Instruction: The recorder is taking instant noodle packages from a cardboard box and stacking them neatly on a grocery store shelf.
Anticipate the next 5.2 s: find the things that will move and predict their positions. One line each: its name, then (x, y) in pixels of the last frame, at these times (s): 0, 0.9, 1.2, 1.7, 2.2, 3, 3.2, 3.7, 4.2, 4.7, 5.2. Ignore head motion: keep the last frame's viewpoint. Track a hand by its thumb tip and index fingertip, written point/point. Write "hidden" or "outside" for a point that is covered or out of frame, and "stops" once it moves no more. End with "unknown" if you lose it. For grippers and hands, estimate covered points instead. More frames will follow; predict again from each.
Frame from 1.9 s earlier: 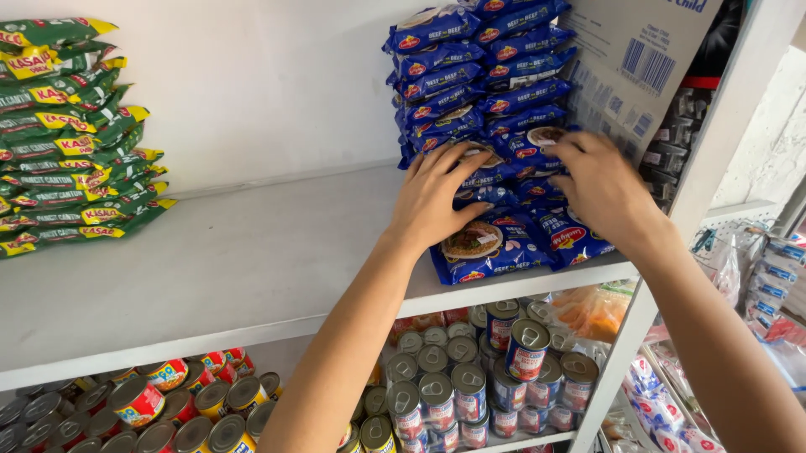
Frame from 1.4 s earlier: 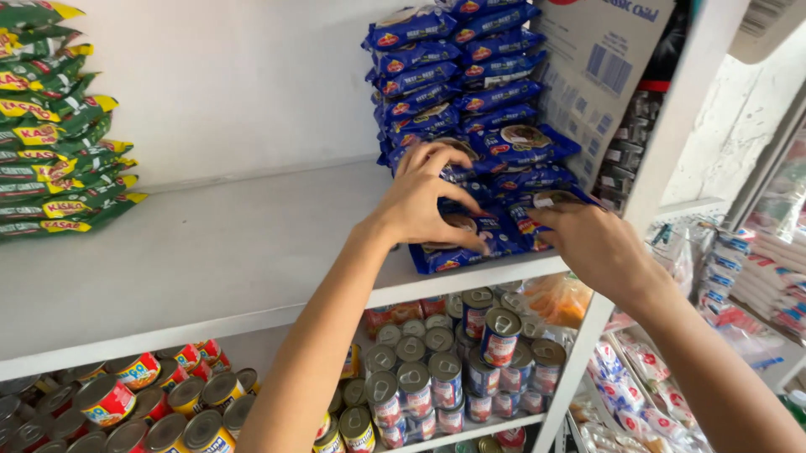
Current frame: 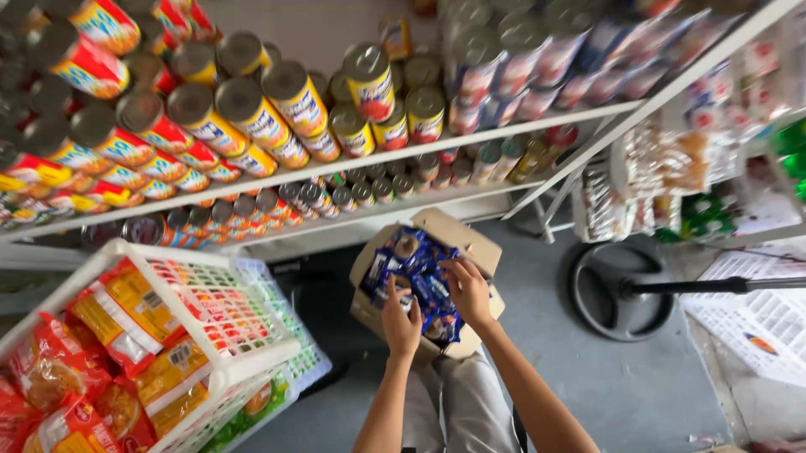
blue beef instant noodle packet: hidden (424, 271) (414, 263) (408, 305) (438, 348) (403, 367) (399, 355) (426, 358) (423, 359) (424, 354) (442, 368)
left hand: (413, 299)/(388, 276) (412, 258)/(415, 237) (403, 280)/(404, 270) (378, 325)/(383, 314) (375, 342)/(376, 362) (351, 353)/(392, 322) (382, 371)/(388, 327) (396, 397)/(386, 344) (393, 385)/(385, 356) (399, 394)/(387, 363) (408, 418)/(408, 374)
right hand: (451, 274)/(441, 264) (432, 283)/(430, 265) (439, 275)/(440, 267) (445, 281)/(439, 275) (499, 313)/(496, 307) (445, 431)/(438, 422) (467, 405)/(459, 373) (453, 363)/(445, 332) (440, 368)/(446, 335) (447, 356)/(446, 333) (436, 384)/(439, 342)

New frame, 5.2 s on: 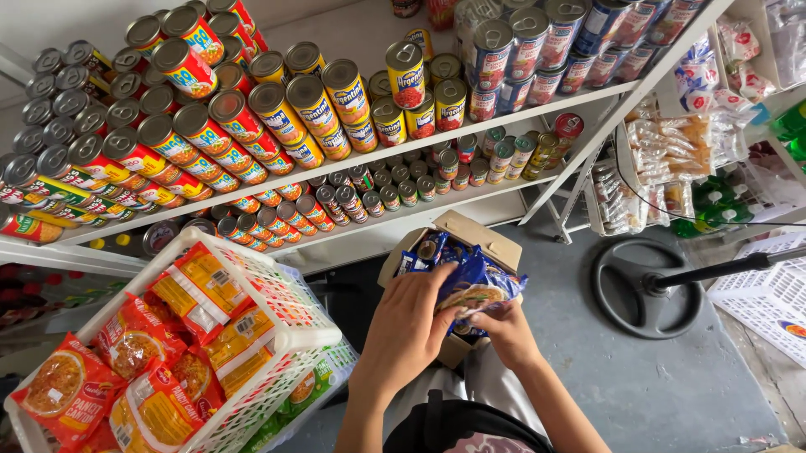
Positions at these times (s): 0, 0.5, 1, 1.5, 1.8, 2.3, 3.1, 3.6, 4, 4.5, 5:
blue beef instant noodle packet: (479, 287) (492, 302) (486, 306) (487, 316) (477, 301) (475, 300) (461, 303) (476, 295) (468, 292) (492, 275) (578, 198)
left hand: (456, 310)/(455, 263) (469, 324)/(477, 281) (468, 329)/(493, 295) (468, 329)/(472, 269) (471, 313)/(456, 254) (489, 327)/(459, 272) (459, 297)/(451, 284) (475, 313)/(468, 273) (474, 291)/(445, 280) (487, 246)/(470, 259) (557, 182)/(550, 187)
right hand: (471, 318)/(470, 286) (491, 309)/(488, 284) (484, 312)/(493, 272) (499, 343)/(486, 287) (497, 328)/(482, 279) (490, 320)/(488, 286) (481, 299)/(475, 284) (478, 314)/(465, 287) (482, 305)/(476, 283) (510, 279)/(501, 268) (595, 203)/(587, 192)

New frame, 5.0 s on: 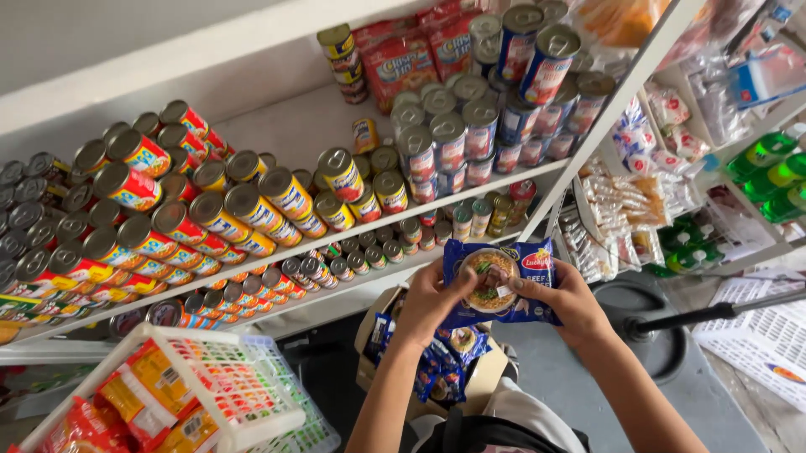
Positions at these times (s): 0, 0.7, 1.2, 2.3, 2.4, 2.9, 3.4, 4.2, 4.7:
blue beef instant noodle packet: (499, 281) (573, 191) (628, 95) outside outside outside outside outside outside
left hand: (472, 271)/(472, 272) (554, 175)/(547, 185) (600, 86)/(578, 77) outside outside outside outside outside outside
right hand: (516, 284)/(513, 269) (605, 178)/(582, 165) (680, 69)/(653, 27) outside outside outside outside outside outside

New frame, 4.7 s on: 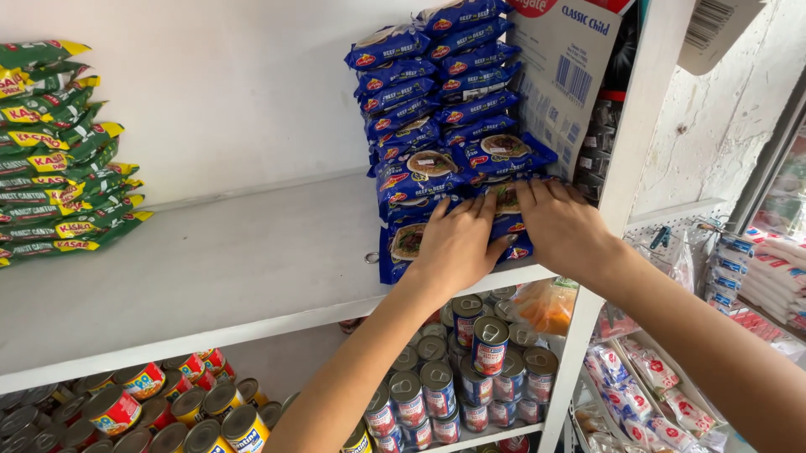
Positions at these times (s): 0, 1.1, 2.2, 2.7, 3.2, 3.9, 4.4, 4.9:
left hand: (505, 240)/(488, 190) (514, 245)/(487, 189) outside outside outside outside outside outside
right hand: (539, 234)/(525, 177) (546, 226)/(533, 176) outside outside outside outside outside outside

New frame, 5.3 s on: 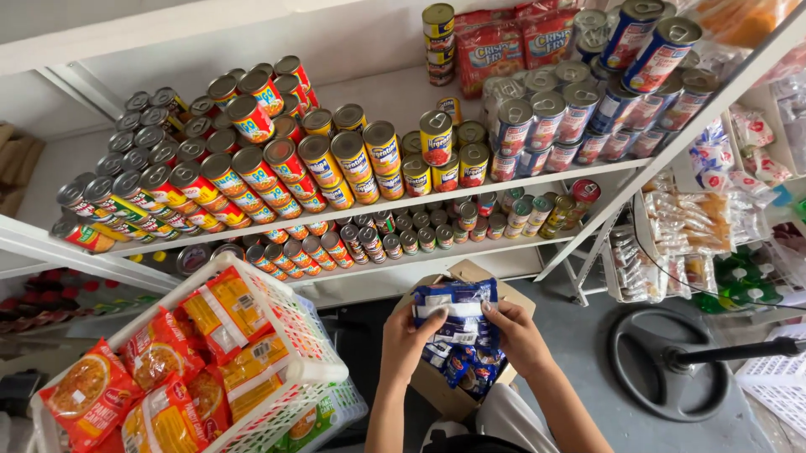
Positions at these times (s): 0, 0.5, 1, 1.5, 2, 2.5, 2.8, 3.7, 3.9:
left hand: (444, 316)/(442, 303) (453, 315)/(434, 298) (455, 324)/(443, 295) (460, 321)/(443, 289) (473, 325)/(455, 308) stops
right hand: (487, 307)/(473, 308) (469, 331)/(459, 303) (478, 328)/(467, 323) (475, 336)/(460, 312) (477, 338)/(470, 313) (475, 334)/(468, 307) (479, 331)/(470, 305) stops

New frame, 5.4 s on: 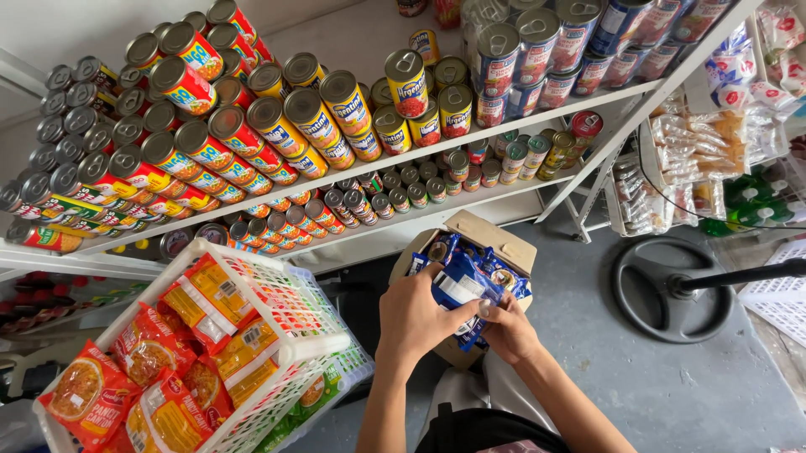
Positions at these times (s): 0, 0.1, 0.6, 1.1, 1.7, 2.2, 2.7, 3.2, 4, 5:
blue beef instant noodle packet: (466, 288) (466, 284) (470, 282) (471, 296) (463, 270) (490, 261) (530, 210) (626, 140) (687, 87) outside
left hand: (479, 302)/(452, 277) (480, 305)/(451, 279) (481, 298)/(459, 283) (472, 318)/(447, 278) (456, 279)/(446, 269) (445, 280)/(446, 264) (539, 219)/(521, 189) (652, 133)/(633, 77) (749, 66)/(687, 39) outside
right hand: (483, 308)/(473, 281) (482, 309)/(473, 280) (483, 308)/(481, 270) (473, 320)/(474, 279) (476, 298)/(477, 268) (489, 287)/(503, 258) (524, 265)/(560, 221) (614, 177)/(604, 151) (680, 115)/(662, 91) outside

